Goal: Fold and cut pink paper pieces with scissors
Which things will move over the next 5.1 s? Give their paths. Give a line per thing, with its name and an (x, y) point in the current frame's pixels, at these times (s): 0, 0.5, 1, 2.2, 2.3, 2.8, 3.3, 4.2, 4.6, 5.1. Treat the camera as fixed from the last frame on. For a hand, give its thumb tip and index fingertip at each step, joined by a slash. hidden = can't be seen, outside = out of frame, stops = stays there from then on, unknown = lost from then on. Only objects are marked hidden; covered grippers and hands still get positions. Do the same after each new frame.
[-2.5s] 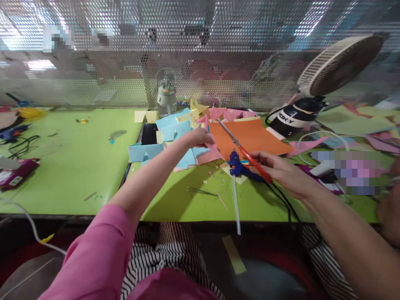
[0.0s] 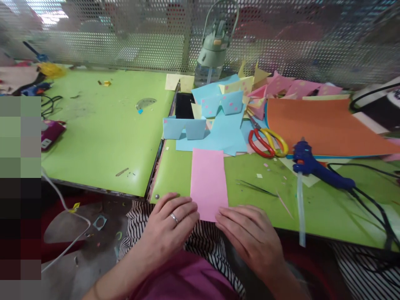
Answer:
pink rectangular paper sheet: (209, 183) (206, 239) (199, 200) (194, 195) (199, 192) (198, 183) (198, 176) (199, 166) (198, 173) (199, 173)
left hand: (193, 218)/(203, 213) (153, 237)/(165, 243) (199, 204)/(213, 204) (195, 221)/(204, 223) (192, 217)/(199, 220) (185, 221)/(184, 222) (187, 204)/(188, 191) (192, 191)/(190, 195) (192, 203)/(191, 206) (191, 199)/(187, 205)
right hand: (219, 221)/(214, 218) (253, 207)/(235, 196) (237, 214)/(229, 208) (227, 222)/(219, 220) (228, 223)/(219, 224) (209, 213)/(206, 209) (211, 204)/(210, 209) (211, 192)/(213, 192) (214, 202)/(214, 203) (214, 197)/(217, 201)

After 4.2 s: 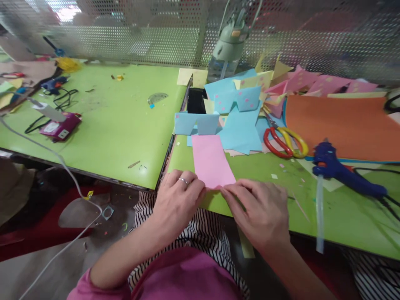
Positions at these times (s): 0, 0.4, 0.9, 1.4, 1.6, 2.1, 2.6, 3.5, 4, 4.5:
pink rectangular paper sheet: (212, 163) (210, 171) (211, 170) (210, 170) (211, 170) (210, 170) (210, 171) (208, 173) (207, 175) (210, 177)
left hand: (204, 187)/(201, 191) (204, 200)/(202, 203) (202, 195)/(198, 201) (201, 201)/(211, 194) (204, 211)/(215, 200) (203, 223)/(211, 202) (199, 208)/(200, 195) (196, 216)/(209, 203) (193, 217)/(204, 207) (183, 210)/(188, 207)
right hand: (223, 189)/(225, 190) (226, 200)/(225, 202) (226, 196)/(229, 199) (230, 196)/(230, 198) (233, 195)/(231, 196) (230, 215)/(224, 200) (223, 213)/(221, 199) (218, 213)/(219, 203) (219, 217)/(219, 205) (225, 214)/(232, 202)

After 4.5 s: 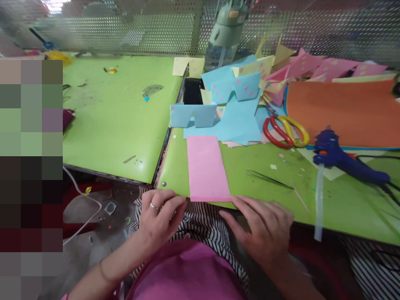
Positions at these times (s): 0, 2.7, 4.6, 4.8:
red and yellow handled scissors: (283, 128) hidden (288, 160) (289, 151)
pink rectangular paper sheet: (208, 169) (207, 176) (217, 181) (217, 178)
left hand: (181, 203)/(185, 200) (197, 189)/(210, 214) (194, 184)/(213, 211) (192, 182)/(216, 212)

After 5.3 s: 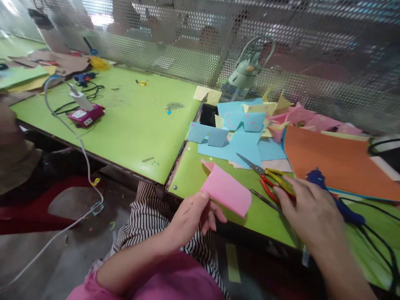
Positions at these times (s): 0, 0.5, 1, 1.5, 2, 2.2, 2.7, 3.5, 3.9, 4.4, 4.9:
pink rectangular paper sheet: (227, 189) (228, 194) (220, 198) (220, 197) (219, 197) (222, 197) (218, 198) (220, 198) (221, 199) (222, 202) (218, 201)
left hand: (209, 187)/(224, 218) (209, 204)/(216, 222) (213, 210)/(214, 228) (221, 217)/(221, 227) (225, 225)/(223, 225) (216, 212)/(223, 226) (221, 220)/(222, 235) (226, 229)/(224, 228) (229, 221)/(227, 233) (234, 233)/(227, 239) (226, 226)/(218, 235)
right hand: (277, 184)/(279, 178) (230, 210)/(231, 220) (226, 214)/(225, 217) (221, 214)/(220, 219) (223, 211)/(224, 219) (226, 210)/(226, 218) (223, 210)/(221, 218) (226, 210)/(223, 217) (223, 215)/(221, 218) (236, 215)/(237, 228) (267, 210)/(252, 223)

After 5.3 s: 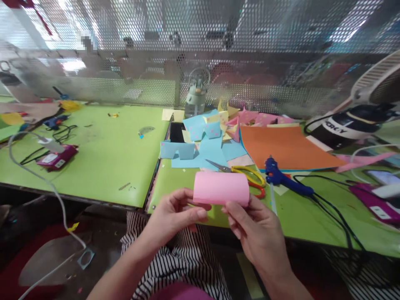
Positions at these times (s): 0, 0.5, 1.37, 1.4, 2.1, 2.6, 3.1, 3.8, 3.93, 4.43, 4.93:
pink rectangular paper sheet: (221, 188) (222, 179) (222, 183) (223, 184) (222, 187) (221, 185) (217, 186) (200, 189) (203, 190) (198, 185) (225, 179)
left hand: (209, 212)/(203, 203) (217, 201)/(214, 203) (207, 192)/(213, 204) (209, 193)/(214, 204) (212, 192)/(215, 203) (208, 193)/(209, 200) (203, 192)/(198, 174) (203, 205)/(193, 175) (206, 203)/(193, 173) (203, 196)/(186, 164) (190, 181)/(191, 177)
right hand: (225, 200)/(224, 202) (218, 199)/(217, 198) (221, 194)/(224, 197) (221, 195)/(223, 197) (221, 196)/(223, 198) (239, 192)/(232, 204) (233, 197)/(228, 211) (214, 204)/(214, 211) (209, 205)/(212, 212) (209, 199)/(209, 200) (233, 187)/(234, 190)

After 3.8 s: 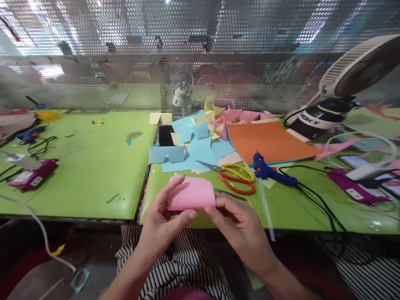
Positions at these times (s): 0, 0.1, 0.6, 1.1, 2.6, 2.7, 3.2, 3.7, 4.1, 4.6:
red and yellow handled scissors: (229, 174) (229, 174) (229, 174) (229, 174) (249, 168) (257, 174) (247, 184) (244, 192) (243, 190) (248, 177)
pink rectangular paper sheet: (191, 193) (194, 193) (188, 189) (214, 180) (190, 175) (190, 172) (199, 187) (197, 187) (200, 188) (193, 188)
left hand: (195, 210)/(183, 179) (197, 207)/(183, 176) (194, 200)/(175, 169) (180, 185)/(182, 181) (172, 192)/(177, 174) (178, 194)/(182, 175) (192, 214)/(195, 198) (206, 205)/(215, 210) (212, 211)/(212, 215) (208, 213)/(209, 217)
right hand: (206, 207)/(206, 214) (200, 209)/(204, 215) (200, 203)/(201, 203) (223, 188)/(224, 190) (237, 182)/(244, 174) (231, 190)/(234, 180) (211, 193)/(225, 191) (206, 199)/(222, 195) (209, 200)/(224, 193) (217, 187)/(229, 184)

